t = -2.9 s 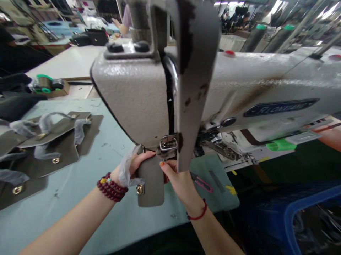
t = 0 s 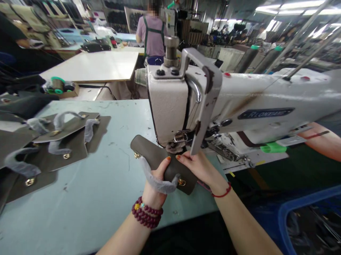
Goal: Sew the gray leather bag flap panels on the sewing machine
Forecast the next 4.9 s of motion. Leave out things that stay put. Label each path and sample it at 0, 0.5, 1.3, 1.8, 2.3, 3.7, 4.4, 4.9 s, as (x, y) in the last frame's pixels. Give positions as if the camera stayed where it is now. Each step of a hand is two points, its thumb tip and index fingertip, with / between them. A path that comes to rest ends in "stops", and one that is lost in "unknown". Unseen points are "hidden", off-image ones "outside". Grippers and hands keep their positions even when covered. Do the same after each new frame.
gray leather flap panel with wrapped handle: (163, 165) (163, 164) (167, 170) (161, 167) (153, 169) (151, 161) (148, 156) (146, 158)
right hand: (178, 156)/(183, 169) (178, 156)/(183, 167) (176, 161)/(173, 170) (172, 161)/(168, 169) (173, 168)/(168, 180) (171, 158)/(167, 172) (169, 165)/(164, 176) (173, 172)/(168, 183)

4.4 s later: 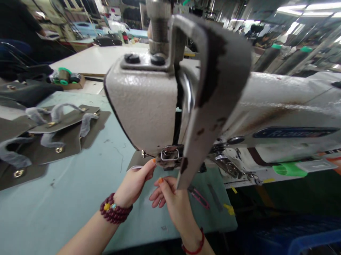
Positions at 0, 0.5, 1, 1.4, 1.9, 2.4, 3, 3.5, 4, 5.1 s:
gray leather flap panel with wrapped handle: (139, 161) (136, 164) (134, 167) (133, 169) (117, 181) (120, 177) (120, 175) (123, 170) (139, 163) (115, 168)
left hand: (155, 160)/(144, 176) (156, 165)/(156, 179) unknown
right hand: (161, 176)/(155, 186) (163, 185)/(158, 196) (172, 182)/(167, 191) (158, 169)/(159, 186) (165, 166)/(162, 180) (163, 179)/(155, 184) (165, 174)/(155, 189) (164, 162)/(155, 177) (163, 160)/(153, 169) (161, 180)/(152, 191)

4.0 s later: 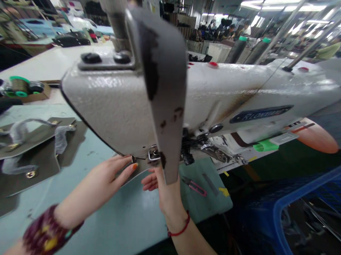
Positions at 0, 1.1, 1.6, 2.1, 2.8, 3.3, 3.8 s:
gray leather flap panel with wrapped handle: (131, 169) (105, 180) (115, 195) (127, 212) (125, 212) (144, 213) (153, 222)
left hand: (137, 170)/(135, 168) (151, 162)/(147, 174) unknown
right hand: (155, 160)/(146, 172) (156, 181)/(149, 193) (157, 186)/(152, 197) (168, 180)/(164, 190) (149, 167)/(147, 180) (154, 167)/(157, 181) (156, 167)/(160, 181)

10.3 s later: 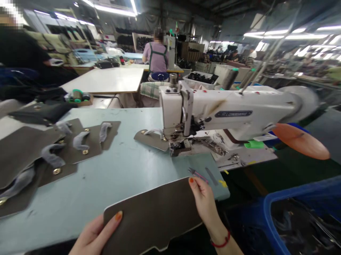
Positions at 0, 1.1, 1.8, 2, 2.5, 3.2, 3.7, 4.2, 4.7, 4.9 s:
gray leather flap panel with wrapped handle: (152, 216) (153, 192) (141, 169) (139, 166) (156, 149) (157, 149) (158, 142) (157, 145) (155, 141) (156, 138)
left hand: (121, 212)/(128, 209) (153, 225)/(149, 209) (159, 188)/(161, 179) (155, 184)/(157, 175) (164, 153)/(164, 156) (170, 142)/(169, 142) (169, 151)/(166, 155) (168, 150)/(166, 154) (169, 146)/(165, 150) (170, 144)/(165, 150)
right hand: (191, 177)/(191, 191) (173, 199)/(170, 212) (168, 191)/(167, 211) (165, 189)/(166, 206) (169, 160)/(167, 168) (171, 150)/(170, 161) (170, 151)/(170, 160) (170, 150)/(169, 158) (170, 152)/(166, 160) (169, 153)/(167, 161)

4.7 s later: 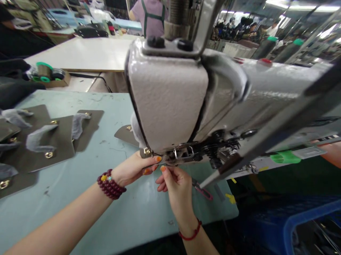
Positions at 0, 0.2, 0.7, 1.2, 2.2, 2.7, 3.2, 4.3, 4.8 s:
gray leather flap panel with wrapped handle: (125, 134) (125, 134) (125, 134) (125, 134) (143, 144) (75, 168) (125, 98) hidden hidden
gray leather flap panel with wrapped handle: (145, 145) (145, 142) (138, 138) (125, 167) (136, 182) (136, 182) (136, 182) (109, 185) (119, 178)
pink thread snips: (204, 192) (204, 192) (204, 192) (204, 192) (206, 186) (151, 162) (199, 183) (202, 186) (202, 186)
left hand: (162, 160)/(157, 164) (163, 160)/(156, 165) (163, 163)/(157, 171) (168, 164)/(172, 174) (136, 131)/(139, 128) (57, 149)/(63, 141) unknown
right hand: (164, 165)/(159, 175) (163, 169)/(159, 177) (165, 175)/(162, 184) (178, 175)/(175, 183) (206, 188)/(203, 184) (152, 166)/(155, 167) (202, 187)/(200, 182) (167, 175)/(160, 185) (168, 166)/(163, 180)

